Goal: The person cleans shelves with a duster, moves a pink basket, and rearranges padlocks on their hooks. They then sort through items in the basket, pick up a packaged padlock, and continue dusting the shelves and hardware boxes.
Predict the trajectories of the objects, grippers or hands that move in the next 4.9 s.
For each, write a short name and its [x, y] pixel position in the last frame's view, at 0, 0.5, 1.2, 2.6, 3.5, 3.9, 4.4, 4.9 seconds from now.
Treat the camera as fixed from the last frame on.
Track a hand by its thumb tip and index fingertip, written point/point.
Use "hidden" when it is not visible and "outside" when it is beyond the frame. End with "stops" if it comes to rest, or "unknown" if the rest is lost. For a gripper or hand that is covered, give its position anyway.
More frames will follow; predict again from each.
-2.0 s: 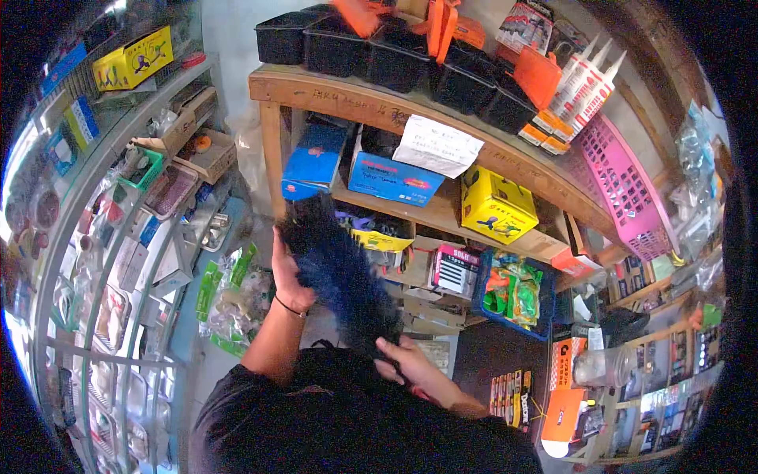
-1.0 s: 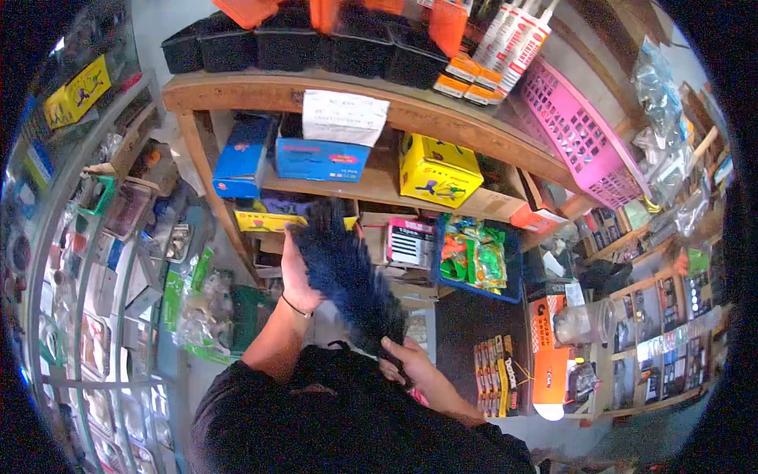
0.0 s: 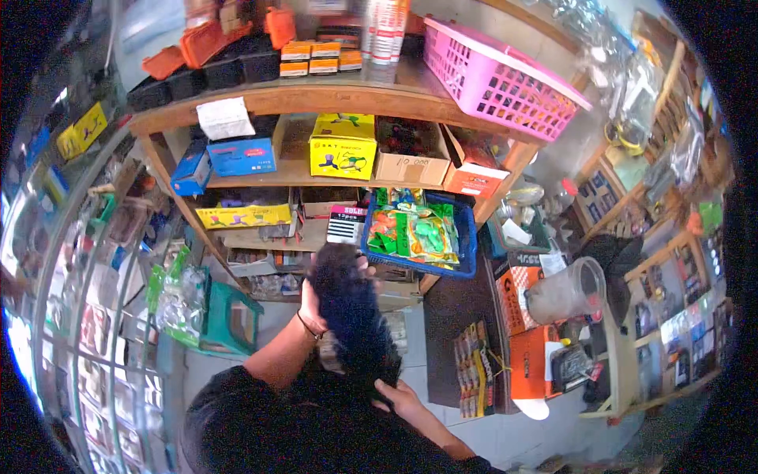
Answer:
blue-black feather duster: [355, 320] [355, 274] [310, 249] [260, 228] [278, 217] [263, 232] [280, 236] [285, 232]
small white-sided product box: hidden hidden hidden hidden [242, 203] [267, 199] [286, 217] [311, 240]
left hand: [319, 254]/[359, 252] [327, 214]/[364, 220] [300, 183]/[330, 187] [238, 178]/[264, 170] [238, 179]/[261, 170] [248, 185]/[270, 177] [258, 183]/[284, 176] [248, 185]/[282, 176]
right hand: [377, 378]/[372, 383] [359, 332]/[352, 340] [311, 297]/[305, 308] [283, 264]/[282, 276] [286, 267]/[287, 278] [285, 269]/[287, 286] [295, 278]/[292, 292] [312, 283]/[311, 303]

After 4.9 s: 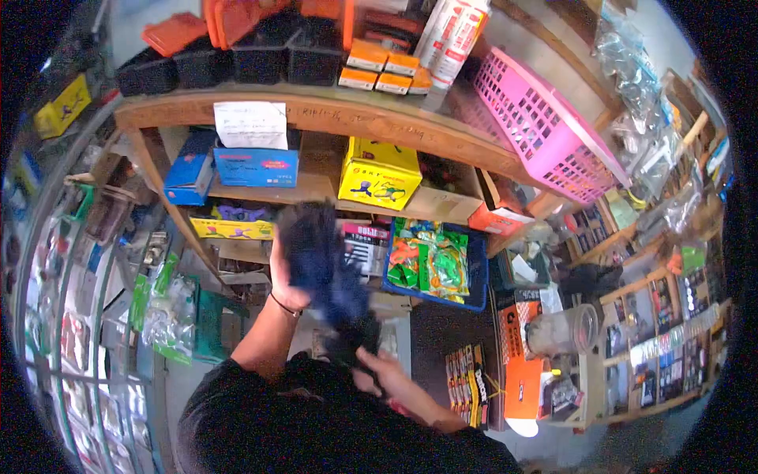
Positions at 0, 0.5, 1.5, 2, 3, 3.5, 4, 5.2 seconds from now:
blue-black feather duster: [329, 284] [423, 348] [450, 353] [492, 356] [469, 361] [469, 363] [474, 365] [438, 384]
small white-sided product box: [371, 304] [415, 344] [432, 328] [438, 322] [452, 338] [461, 346] [459, 339] [473, 350]
left hand: [285, 225]/[329, 216] [397, 304]/[446, 298] [444, 299]/[479, 303] [439, 309]/[449, 306] [449, 313]/[495, 312] [441, 313]/[488, 307] [439, 312]/[482, 307] [436, 322]/[476, 314]
right hand: [366, 346]/[364, 366] [435, 404]/[423, 409] [461, 404]/[452, 417] [483, 420]/[470, 422] [464, 417]/[453, 430] [460, 422]/[450, 432] [466, 420]/[454, 433] [456, 431]/[444, 440]

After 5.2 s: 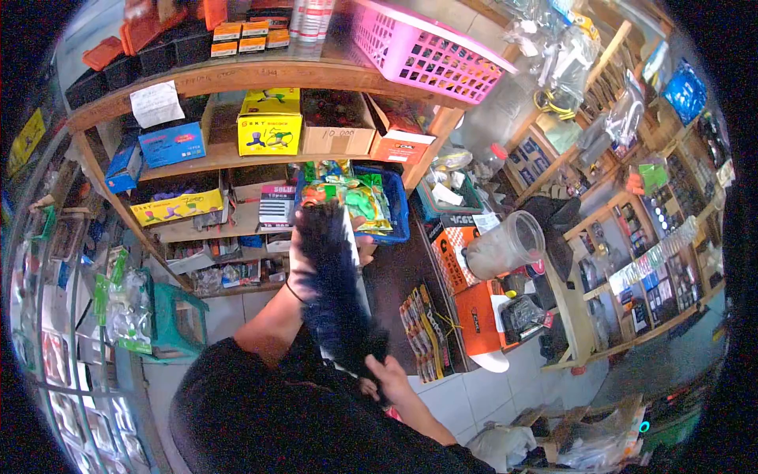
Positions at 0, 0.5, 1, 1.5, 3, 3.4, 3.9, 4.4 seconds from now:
blue-black feather duster: [336, 296] [337, 306] [344, 298] [324, 279] [184, 274] [257, 279] [350, 298] [372, 306]
small white-sided product box: [349, 241] [348, 250] [316, 250] [284, 249] [161, 227] [203, 260] [299, 281] [336, 277]
left hand: [297, 213]/[340, 201] [295, 222]/[346, 216] [287, 227]/[338, 217] [252, 216]/[304, 206] [129, 227]/[162, 206] [166, 241]/[209, 212] [260, 256]/[315, 233] [303, 249]/[356, 234]
right hand: [371, 351]/[365, 365] [366, 363]/[359, 370] [365, 359]/[359, 369] [334, 353]/[329, 365] [206, 330]/[209, 345] [293, 344]/[296, 360] [381, 361]/[380, 379] [393, 367]/[390, 379]

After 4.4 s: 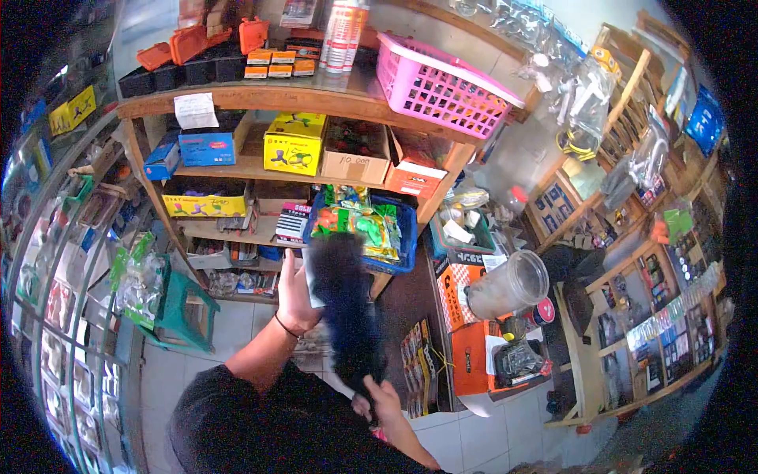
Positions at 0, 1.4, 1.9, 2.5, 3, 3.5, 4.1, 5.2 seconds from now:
blue-black feather duster: [349, 318] [192, 225] [190, 218] [171, 240] [194, 229] [199, 218] [199, 226] [183, 219]
small white-sided product box: [313, 278] [163, 208] [153, 199] [155, 196] [160, 198] [165, 200] hidden hidden
left hand: [288, 248]/[338, 243] [150, 193]/[175, 180] [138, 187]/[165, 173] [131, 197]/[155, 178] [146, 186]/[172, 170] [147, 189]/[175, 173] [159, 186]/[186, 173] [138, 192]/[159, 174]
right hand: [358, 380]/[353, 392] [193, 267]/[193, 282] [192, 265]/[193, 280] [191, 274]/[191, 289] [208, 275]/[209, 293] [208, 266]/[206, 279] [211, 268]/[211, 283] [190, 261]/[191, 272]

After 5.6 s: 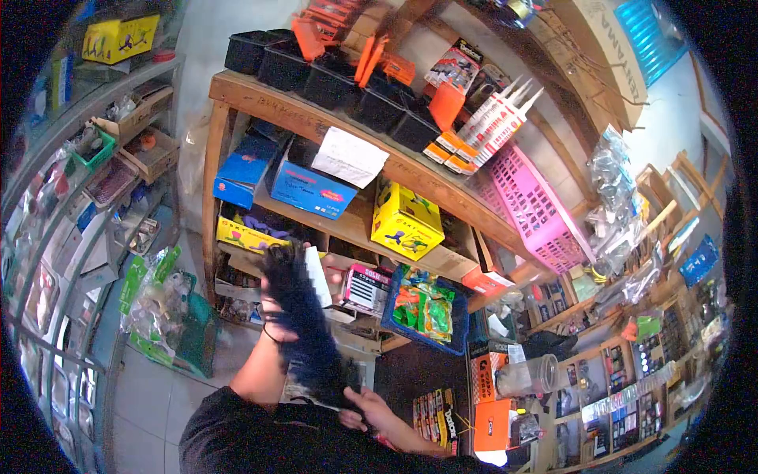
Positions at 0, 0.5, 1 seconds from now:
blue-black feather duster: [304, 327] [393, 369] [430, 386]
small white-sided product box: [316, 276] [370, 338] [417, 385]
left hand: [265, 263]/[312, 249] [357, 328]/[399, 311] [402, 374]/[425, 349]
right hand: [348, 385]/[346, 401] [418, 420]/[413, 433] [444, 435]/[441, 444]

